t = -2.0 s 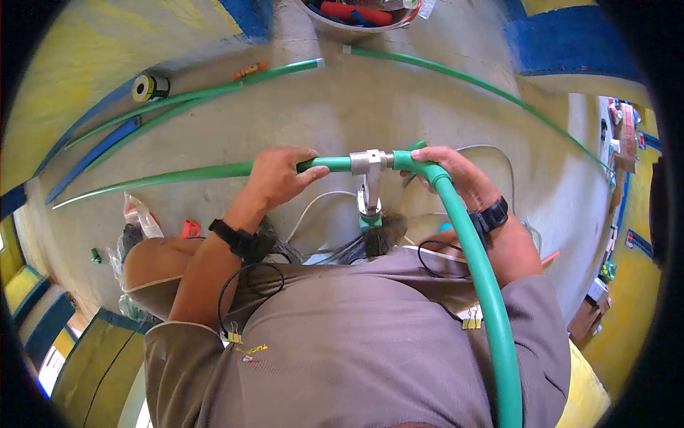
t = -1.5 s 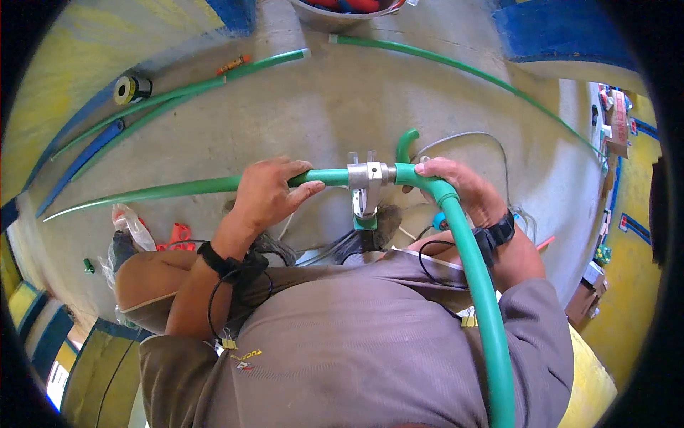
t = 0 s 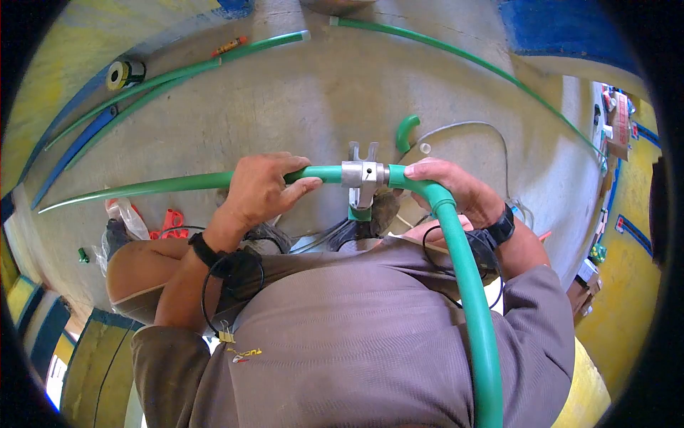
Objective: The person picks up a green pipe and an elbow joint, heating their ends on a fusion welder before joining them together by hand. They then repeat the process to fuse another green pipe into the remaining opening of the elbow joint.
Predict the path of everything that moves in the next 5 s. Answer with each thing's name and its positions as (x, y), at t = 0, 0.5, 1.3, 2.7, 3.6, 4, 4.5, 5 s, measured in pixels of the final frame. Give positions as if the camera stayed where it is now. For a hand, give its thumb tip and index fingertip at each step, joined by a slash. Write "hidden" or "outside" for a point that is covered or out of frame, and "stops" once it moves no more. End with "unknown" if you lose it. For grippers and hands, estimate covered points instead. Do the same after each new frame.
left hand: (312, 184)/(303, 168) (318, 187)/(307, 169) (326, 188)/(314, 170) (312, 195)/(274, 189) (312, 195)/(277, 186) stops

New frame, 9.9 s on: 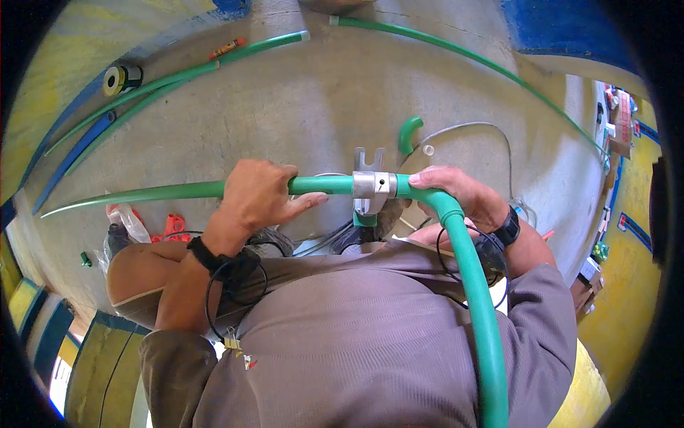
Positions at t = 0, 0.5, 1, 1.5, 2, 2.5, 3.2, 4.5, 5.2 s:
long straight green pipe: (212, 189) (212, 191) (199, 189) (188, 182) (172, 125) (182, 118) (193, 112) (108, 131) (137, 259)
green pipe with elbow joint: (474, 285) (477, 288) (474, 278) (504, 263) (449, 245) (426, 274) (378, 290) (413, 272) (444, 373)
pipe fusion welder with green handle: (368, 208) (369, 208) (367, 206) (363, 199) (355, 141) stops
left hand: (322, 201)/(282, 192) (326, 201)/(285, 192) (321, 194)/(279, 188) (310, 180)/(269, 176) (314, 86)/(279, 98) (312, 83)/(291, 95) (295, 89)/(280, 81) (220, 78)/(205, 76) (230, 272)/(205, 244)
right hand: (411, 179)/(411, 200) (414, 180)/(411, 199) (422, 180)/(410, 199) (460, 195)/(451, 175) (382, 193)/(381, 200) (343, 185)/(342, 192) (338, 179)/(334, 185) (350, 175)/(348, 184) (381, 257)/(365, 265)

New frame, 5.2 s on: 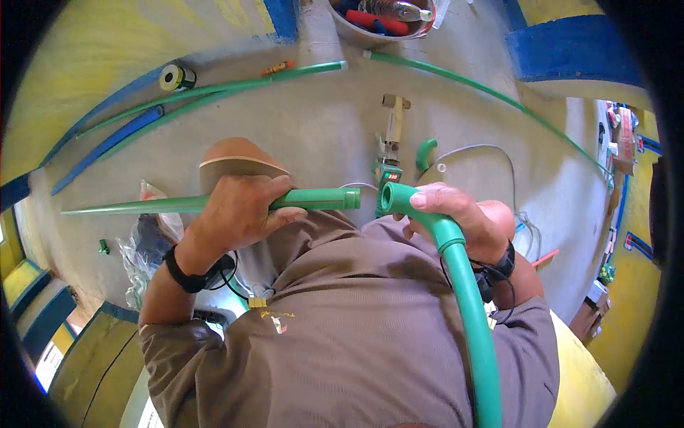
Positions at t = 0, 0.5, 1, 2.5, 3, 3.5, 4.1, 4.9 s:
long straight green pipe: (219, 202) (228, 202) (229, 200) (223, 210) (222, 211) (227, 215) (232, 217) (298, 229)
green pipe with elbow joint: (468, 294) (452, 294) (448, 285) (412, 262) (408, 259) (485, 275) (551, 109) (477, 150)
left hand: (302, 218)/(282, 198) (306, 220)/(282, 198) (302, 221)/(282, 197) (298, 228)/(274, 208) (297, 229)/(271, 209) (338, 228)/(321, 214) (389, 234)/(357, 220) (295, 240)/(268, 223)
right hand: (418, 195)/(404, 215) (397, 203)/(392, 227) (389, 195)/(380, 222) (346, 198)/(356, 227) (341, 197)/(348, 227) (394, 203)/(389, 232) (450, 205)/(457, 207) (471, 180)/(463, 188)

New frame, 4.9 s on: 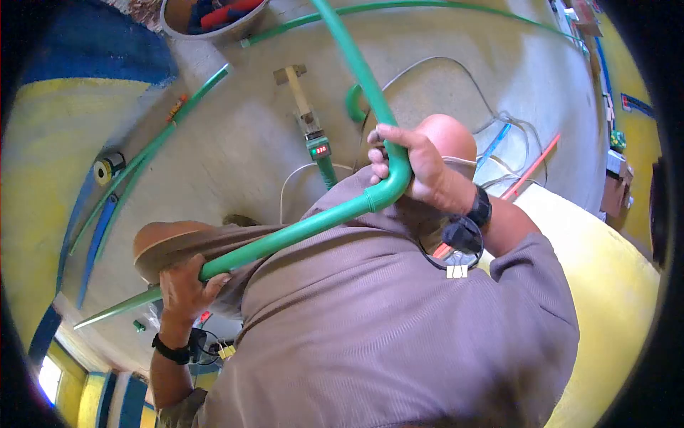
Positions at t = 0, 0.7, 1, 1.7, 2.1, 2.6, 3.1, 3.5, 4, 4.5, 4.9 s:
long straight green pipe: (230, 262) (241, 258) (244, 257) (244, 256) (242, 251) (231, 255) stops
green pipe with elbow joint: (369, 86) (372, 92) (368, 88) (369, 85) (373, 80) (363, 58) (363, 60) (365, 64) stops
left hand: (230, 275)/(204, 270) (239, 273)/(207, 268) (240, 273)/(208, 267) (241, 272)/(206, 265) (242, 267)/(209, 258) stops
right hand: (376, 127)/(376, 139) (382, 123)/(382, 134) (380, 123)/(381, 134) (382, 119)/(381, 131) (405, 99)/(384, 127) (404, 102)/(385, 131) (403, 102)/(384, 130) (401, 102)/(383, 129) (400, 102)/(382, 129) (396, 104)/(382, 129) (395, 106)/(383, 128)

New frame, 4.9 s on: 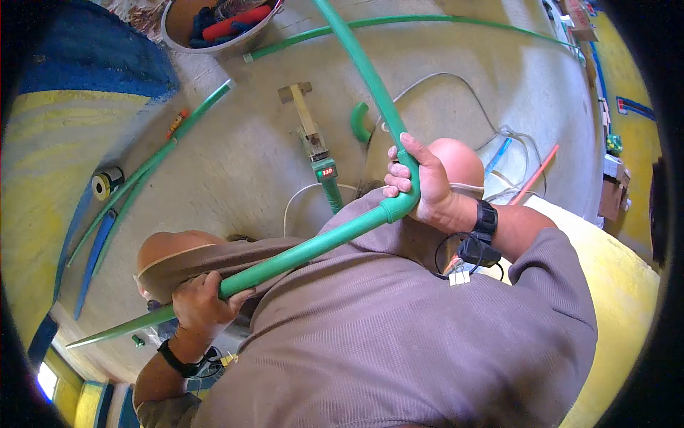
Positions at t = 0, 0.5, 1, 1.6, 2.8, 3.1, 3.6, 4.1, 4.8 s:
long straight green pipe: (239, 281) (243, 283) (243, 283) (239, 270) (248, 267) stops
green pipe with elbow joint: (376, 88) (382, 96) (395, 65) (430, 25) (411, 32) (404, 35) stops
right hand: (407, 132)/(395, 153) (411, 130)/(395, 150) (451, 115)/(403, 137) (473, 148)/(425, 204) (466, 99)/(420, 108) (465, 102)/(426, 107) (481, 141)/(404, 180) (491, 154)/(413, 182) (476, 150)/(414, 200)

